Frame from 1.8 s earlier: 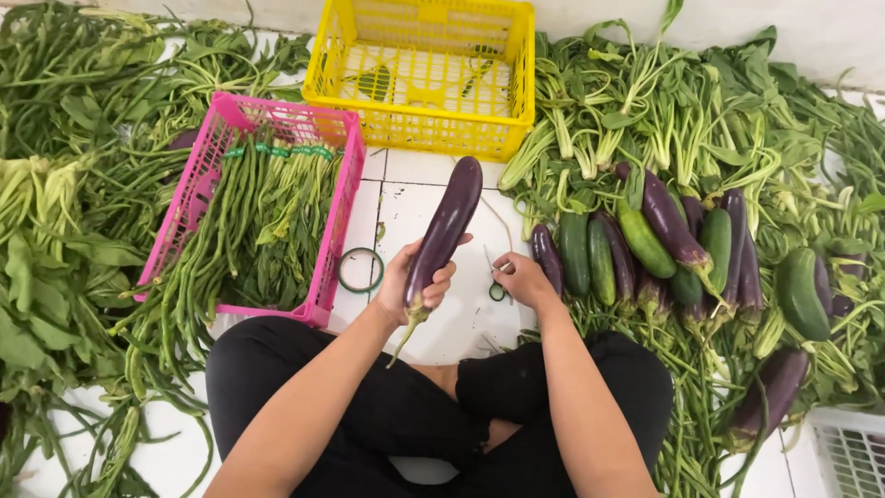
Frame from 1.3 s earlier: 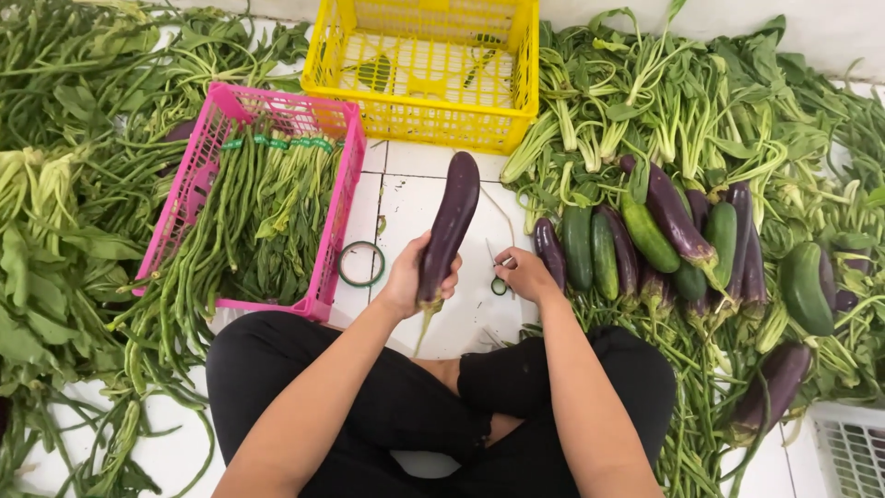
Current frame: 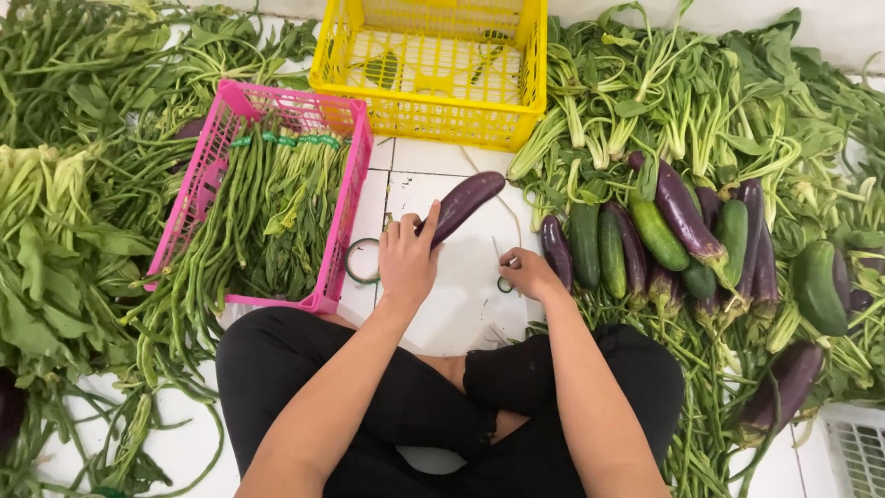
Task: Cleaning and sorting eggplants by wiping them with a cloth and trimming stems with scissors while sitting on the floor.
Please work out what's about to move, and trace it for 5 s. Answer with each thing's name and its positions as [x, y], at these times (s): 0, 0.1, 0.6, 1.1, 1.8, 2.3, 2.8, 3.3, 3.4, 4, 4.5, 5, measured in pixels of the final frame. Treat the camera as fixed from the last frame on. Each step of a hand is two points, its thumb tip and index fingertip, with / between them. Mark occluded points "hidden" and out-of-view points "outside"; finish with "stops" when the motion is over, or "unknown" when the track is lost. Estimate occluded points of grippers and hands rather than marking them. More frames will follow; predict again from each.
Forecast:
slightly curved purple eggplant: [454, 209] [452, 210] [451, 226] [469, 215] [463, 222] [476, 183] [466, 200] stops
left hand: [440, 246]/[438, 206] [454, 238]/[431, 214] [424, 231]/[445, 222] [460, 244]/[443, 209] [442, 240]/[458, 207] [454, 194]/[471, 165] [441, 214]/[458, 184] [445, 245]/[453, 216] [444, 266]/[452, 241] [435, 274]/[441, 250] [442, 275]/[450, 262] [442, 275]/[449, 263]
right hand: [505, 273]/[504, 267] [505, 273]/[503, 266] [503, 274]/[502, 267] [500, 276]/[500, 270] [500, 273]/[501, 268] [502, 274]/[503, 269] [501, 274]/[502, 269] [501, 275]/[499, 270] [501, 275]/[500, 270] [504, 271]/[503, 268] [526, 258]/[523, 250] [684, 233]/[709, 212]

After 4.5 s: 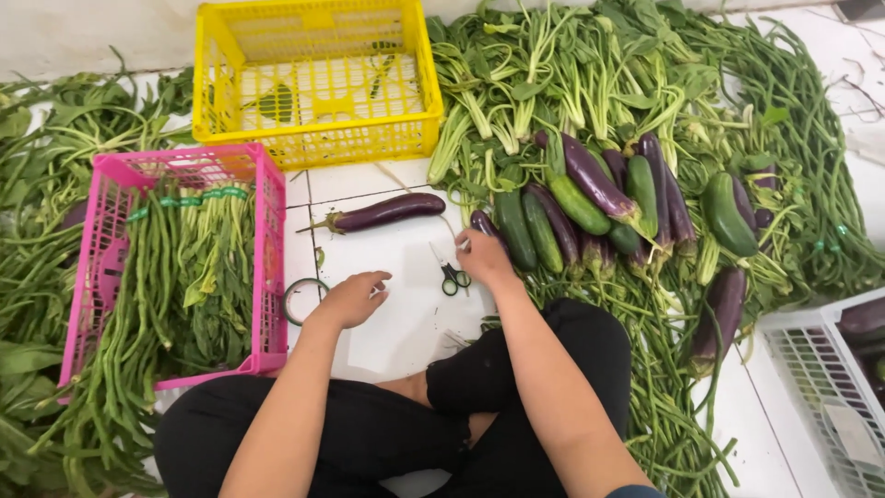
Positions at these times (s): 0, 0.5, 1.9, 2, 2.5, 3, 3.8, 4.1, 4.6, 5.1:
thick purple eggplant: [592, 180] [589, 171] [616, 149] [621, 141] [468, 164] [349, 223] [304, 261] [267, 267] [291, 257] [368, 248]
left hand: [380, 295]/[386, 278] [380, 295]/[385, 280] [380, 293]/[386, 279] [382, 292]/[386, 279] [393, 269]/[399, 259] [342, 249]/[367, 242] [274, 273]/[317, 284] [240, 274]/[280, 283] [258, 273]/[308, 282] [356, 294]/[341, 254]
right hand: [462, 255]/[457, 247] [599, 195]/[616, 170] [614, 186]/[626, 183] [618, 183]/[623, 180] [492, 212]/[488, 202] [381, 294]/[381, 251] [435, 297]/[423, 279] [447, 296]/[445, 277] [456, 287]/[459, 270] [452, 287]/[453, 274]

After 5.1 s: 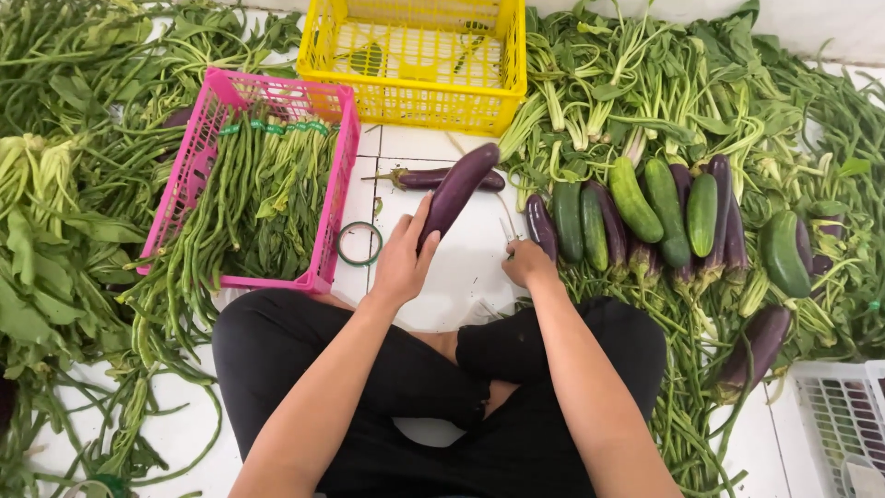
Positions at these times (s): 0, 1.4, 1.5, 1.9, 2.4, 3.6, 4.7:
thick purple eggplant: [454, 194] [439, 213] [439, 210] [442, 215] [445, 195] [452, 202] [452, 201]
small green-and-black scissors: [510, 246] [507, 244] [507, 244] [506, 243] [504, 244] [504, 282] [485, 258]
left hand: [435, 231]/[428, 195] [414, 225]/[453, 228] [417, 226]/[453, 228] [416, 227]/[453, 232] [437, 229]/[424, 205] [438, 218]/[445, 190] [437, 217]/[440, 190]
right hand: [507, 261]/[508, 252] [502, 260]/[506, 251] [503, 260]/[507, 251] [503, 260]/[505, 252] [502, 260]/[505, 252] [498, 263]/[503, 264] [496, 314]/[494, 307]

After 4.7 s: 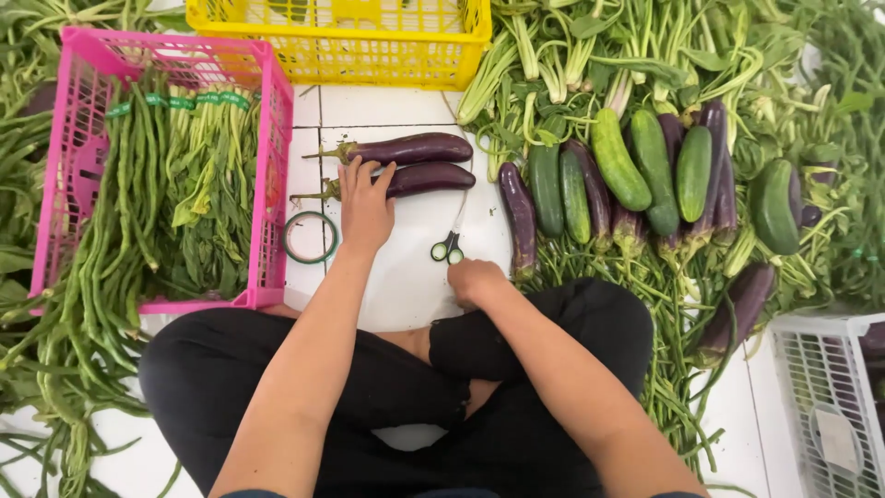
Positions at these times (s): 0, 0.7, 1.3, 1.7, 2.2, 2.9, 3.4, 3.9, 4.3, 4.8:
scarred purple eggplant: [715, 162] [715, 162] [715, 162] [715, 162] [702, 164] [723, 168] [738, 161] [630, 138] [353, 209] [301, 210]
small green-and-black scissors: [451, 241] [451, 241] [451, 241] [451, 241] [451, 241] [451, 241] [451, 241] [451, 241] [443, 243] [434, 246]
thin white cloth: [456, 303] [463, 268] [470, 277] [470, 277] [470, 277] [470, 277] [470, 277] [470, 277] hidden hidden
left hand: [392, 199]/[392, 167] [383, 231]/[388, 203] [379, 283]/[384, 258] [401, 276]/[409, 256] [404, 266]/[413, 248] [403, 266]/[410, 244] [398, 267]/[405, 246] [402, 251]/[405, 236] [357, 226]/[379, 206] [268, 205]/[325, 191]
right hand: [468, 298]/[466, 290] [489, 238]/[503, 232] [531, 222]/[544, 219] [672, 159]/[698, 149] [698, 180]/[709, 185] [709, 170]/[731, 201] [716, 177]/[737, 186] [605, 155]/[640, 150] [372, 244]/[379, 218] [450, 278]/[429, 253]

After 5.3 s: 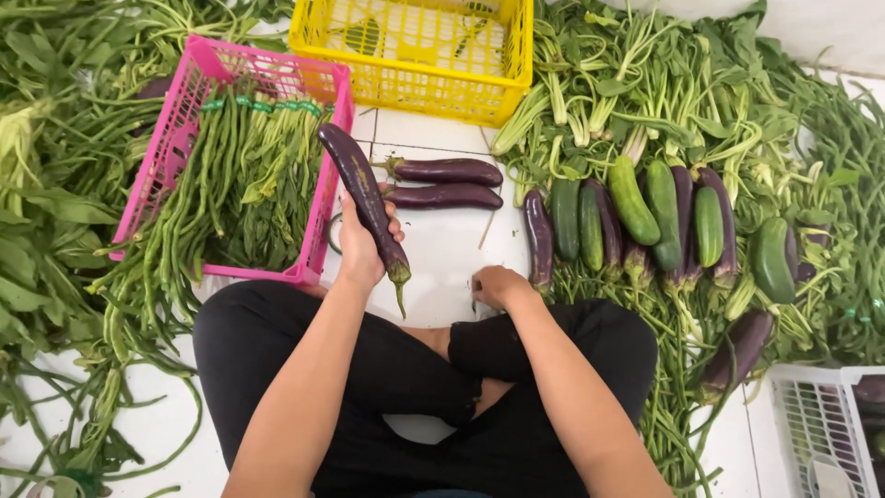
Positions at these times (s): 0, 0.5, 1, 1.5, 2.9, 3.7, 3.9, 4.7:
scarred purple eggplant: [365, 196] [379, 196] [416, 219] [453, 192] [438, 224] [451, 211] [457, 228] [446, 225]
left hand: [337, 191]/[382, 183] [356, 188]/[395, 178] [390, 202]/[444, 212] [442, 230]/[432, 187] [418, 227]/[468, 223] [446, 240]/[433, 198] [445, 237]/[466, 214] [434, 228]/[458, 213]
right hand: [475, 296]/[477, 294] [475, 277]/[474, 267] [465, 284]/[464, 274] [463, 288]/[462, 278] [463, 288]/[463, 279] [462, 288]/[461, 281] [461, 287]/[460, 281] [523, 252]/[530, 245]

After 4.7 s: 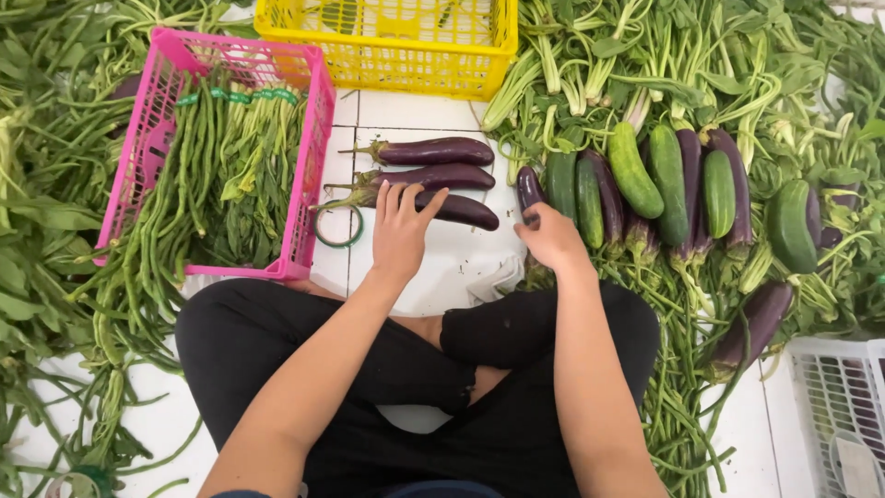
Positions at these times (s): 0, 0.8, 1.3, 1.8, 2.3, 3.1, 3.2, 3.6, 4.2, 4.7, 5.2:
thin white cloth: [496, 282] [496, 282] [496, 282] [496, 282] [496, 282] [496, 282] [496, 282] [499, 283] [502, 283] [475, 250] [464, 254]
left hand: [421, 209]/[445, 192] [441, 215]/[459, 193] [439, 217]/[453, 200] [434, 219]/[445, 195] [430, 240]/[436, 219] [402, 247]/[407, 231] [392, 238]/[394, 225] [417, 260]/[421, 248] [422, 263]/[425, 253] [427, 259]/[433, 241] [467, 253]/[467, 211]
right hand: [518, 229]/[527, 221] [504, 219]/[504, 207] [501, 216]/[501, 203] [500, 222]/[499, 208] [498, 231]/[497, 219] [495, 253]/[496, 240] [495, 254]/[496, 241] [517, 250]/[528, 243] [507, 259]/[521, 252] [483, 246]/[477, 220] [473, 228]/[467, 196]

